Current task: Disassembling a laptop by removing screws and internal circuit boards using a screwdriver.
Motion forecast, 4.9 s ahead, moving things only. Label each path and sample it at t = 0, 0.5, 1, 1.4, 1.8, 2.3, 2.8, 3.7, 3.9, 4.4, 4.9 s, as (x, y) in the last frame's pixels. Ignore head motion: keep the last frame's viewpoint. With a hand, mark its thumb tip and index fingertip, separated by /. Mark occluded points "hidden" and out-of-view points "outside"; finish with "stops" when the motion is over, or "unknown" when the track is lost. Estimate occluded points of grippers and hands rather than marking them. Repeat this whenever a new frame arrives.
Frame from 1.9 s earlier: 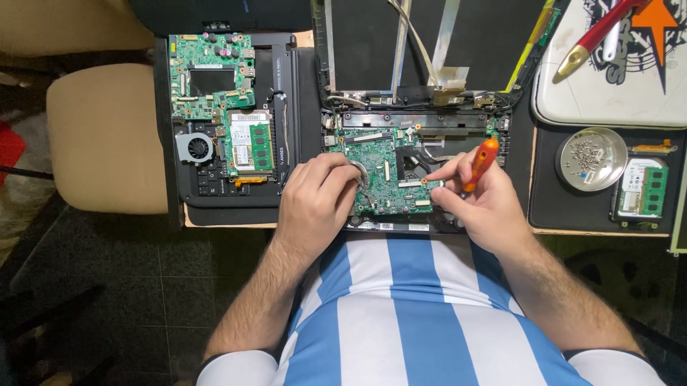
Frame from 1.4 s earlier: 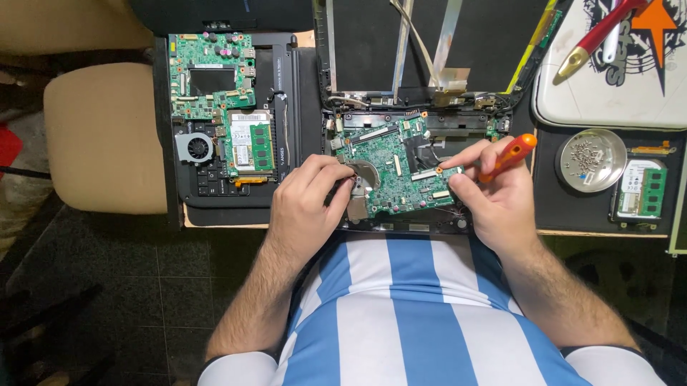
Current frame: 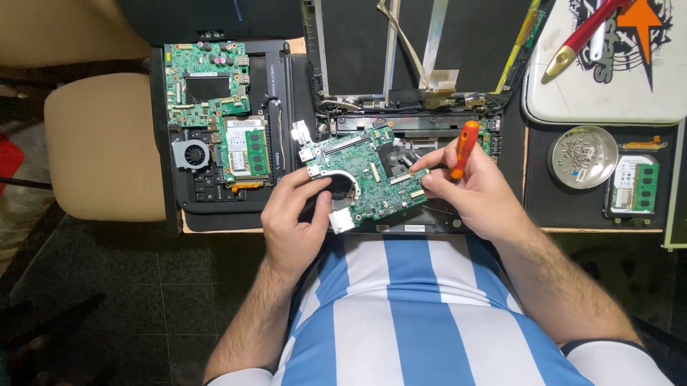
orange-handled screwdriver: (464, 152) (475, 172) (518, 188) (531, 254) (543, 247) outside outside outside outside outside outside
green motherboard with curved cutout: (367, 175) (360, 176) (399, 180) (463, 170) (523, 162) outside outside outside outside outside outside
left hand: (322, 190)/(328, 179) (320, 220)/(320, 195) (373, 216)/(373, 199) (414, 199)/(417, 189) (476, 193)/(473, 185) (524, 243)/(536, 184) (496, 256)/(505, 228) (491, 262)/(500, 243) (490, 263)/(498, 243) (496, 266)/(503, 245) (501, 265)/(506, 246)
right hand: (428, 177)/(446, 168) (425, 192)/(453, 186) (457, 204)/(493, 199) (475, 234)/(527, 244) (521, 221)/(555, 230) (653, 166)/outside outside (677, 220)/outside (675, 216)/outside (679, 219)/outside (651, 232)/outside

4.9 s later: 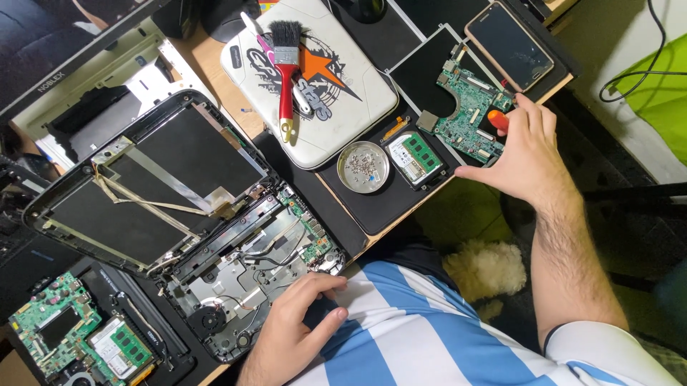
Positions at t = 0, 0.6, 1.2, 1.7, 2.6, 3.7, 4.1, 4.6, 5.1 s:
orange-handled screwdriver: (499, 120) (511, 124) (530, 139) (524, 148) (510, 137) (518, 131) (418, 212) (354, 217) (354, 216)
green motherboard with curved cutout: (469, 110) (478, 118) (488, 135) (486, 144) (472, 130) (473, 110) (478, 117) stops
black LCD panel with silver frame: (457, 99) (457, 99) (457, 99) (457, 99) (470, 105) (460, 107) stops
left hand: (344, 306)/(346, 283) (358, 299)/(362, 275) (413, 62)/(410, 64) (436, 54)/(433, 48) (438, 43)/(443, 44) (380, 235)/(380, 239) (311, 320)/(305, 322) (232, 354)/(233, 372) (257, 316)/(255, 317)
right hand: (460, 176)/(516, 105) (474, 179)/(519, 130) (488, 191)/(535, 138) (487, 194)/(532, 149) (472, 181)/(520, 132) (463, 162)/(515, 132) (390, 211)/(411, 218) (336, 230)/(350, 233) (339, 223)/(344, 237)

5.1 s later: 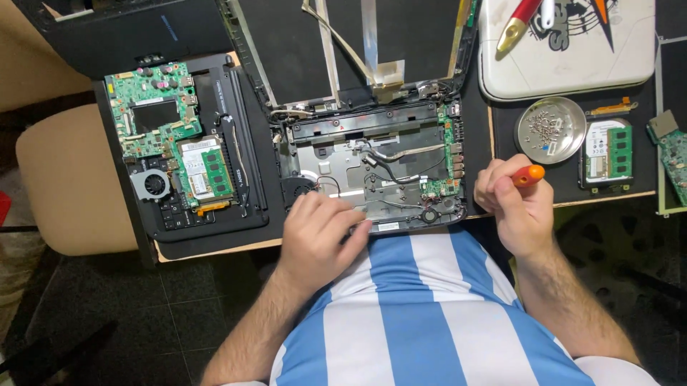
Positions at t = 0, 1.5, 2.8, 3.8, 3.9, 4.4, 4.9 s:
orange-handled screwdriver: (524, 177) (480, 93) (480, 91) (468, 88) (475, 89) (471, 81) (470, 85)
left hand: (369, 218)/(365, 218) (417, 196)/(417, 184) stops
right hand: (501, 175)/(490, 191) (454, 93)/(488, 70) (474, 81)/(484, 71) (493, 70)/(470, 45) (469, 89)/(486, 65) (491, 68)/(471, 58) (473, 85)/(478, 59)

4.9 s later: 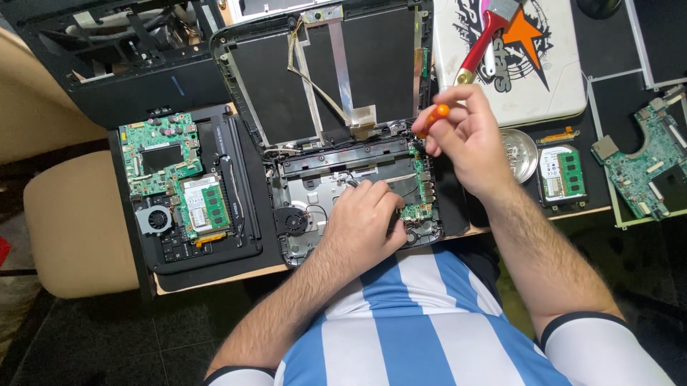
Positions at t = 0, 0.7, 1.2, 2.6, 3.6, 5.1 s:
orange-handled screwdriver: (432, 120) (431, 121) (432, 126) (438, 128) (435, 122) (490, 178)
right hand: (433, 120)/(436, 99) (439, 118)/(430, 105) (438, 127)/(430, 113) (452, 126)/(445, 109) (428, 123)/(430, 109) (455, 199)/(475, 200)

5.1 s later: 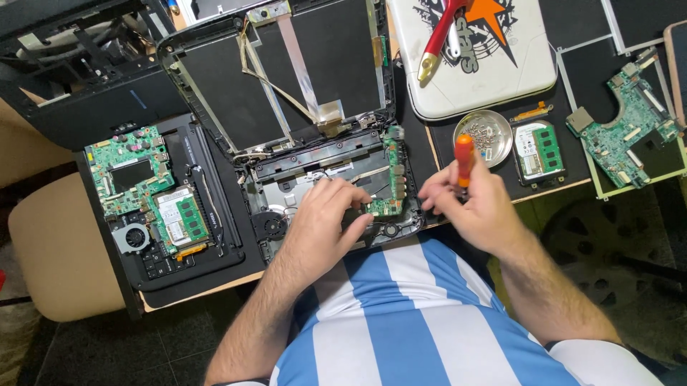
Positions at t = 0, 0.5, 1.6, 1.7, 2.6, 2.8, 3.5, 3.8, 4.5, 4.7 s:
orange-handled screwdriver: (464, 163) (464, 189) (459, 212) (452, 217) (442, 238) (442, 238) (442, 239) (444, 237) (446, 234) (452, 217)
small L-shaped green circuit board: (394, 182) (408, 203) (381, 239) (381, 239) (382, 242) stops
left hand: (367, 217)/(367, 202) (369, 220)/(368, 210) (362, 227)/(355, 230) (365, 229)/(357, 232) (363, 233)/(359, 228) (363, 232)/(358, 228) (361, 235)/(356, 230) (362, 235)/(359, 231) (355, 245)/(352, 244) (354, 245)/(351, 244)
right hand: (431, 188)/(450, 187) (401, 208)/(441, 206) (423, 222)/(415, 225) (411, 233)/(413, 226) (390, 240)/(402, 238) (390, 242)/(402, 238) (392, 244)/(401, 241) (396, 244)/(405, 241) (396, 252)/(405, 246) (407, 235)/(416, 232)

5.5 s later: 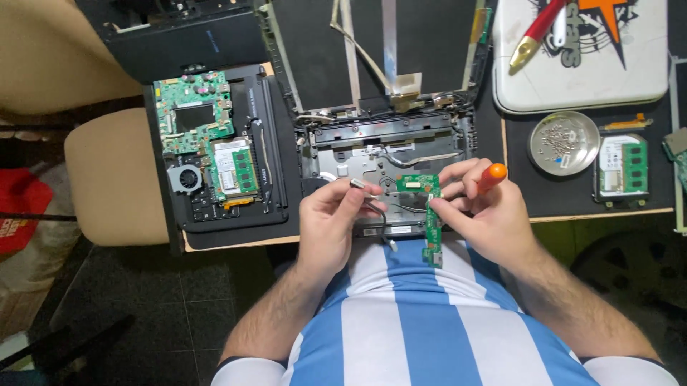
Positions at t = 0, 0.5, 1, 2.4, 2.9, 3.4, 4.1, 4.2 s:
orange-handled screwdriver: (488, 179) (451, 171) (489, 208) outside (502, 226) (454, 252) (570, 249) (587, 239)
small L-shaped green circuit board: (432, 209) (424, 196) (426, 185) (426, 185) (426, 185) (426, 188) (495, 211) (512, 206)
short cable with white connectors: (381, 212) (370, 229) (420, 218) (664, 163) stops
left hand: (360, 188)/(370, 192) (360, 193)/(372, 203) (419, 224)/(424, 225) (432, 223)/(435, 218) (414, 228)/(412, 219) (400, 179)/(411, 162) (481, 178)/(482, 157) (505, 175)/(507, 149)
right hand: (436, 203)/(468, 200) (425, 186)/(440, 179) (425, 219)/(470, 224) (667, 161)/outside (489, 209)/(478, 206) (444, 246)/(446, 229) (534, 234)/(539, 228) (544, 236)/(545, 234)

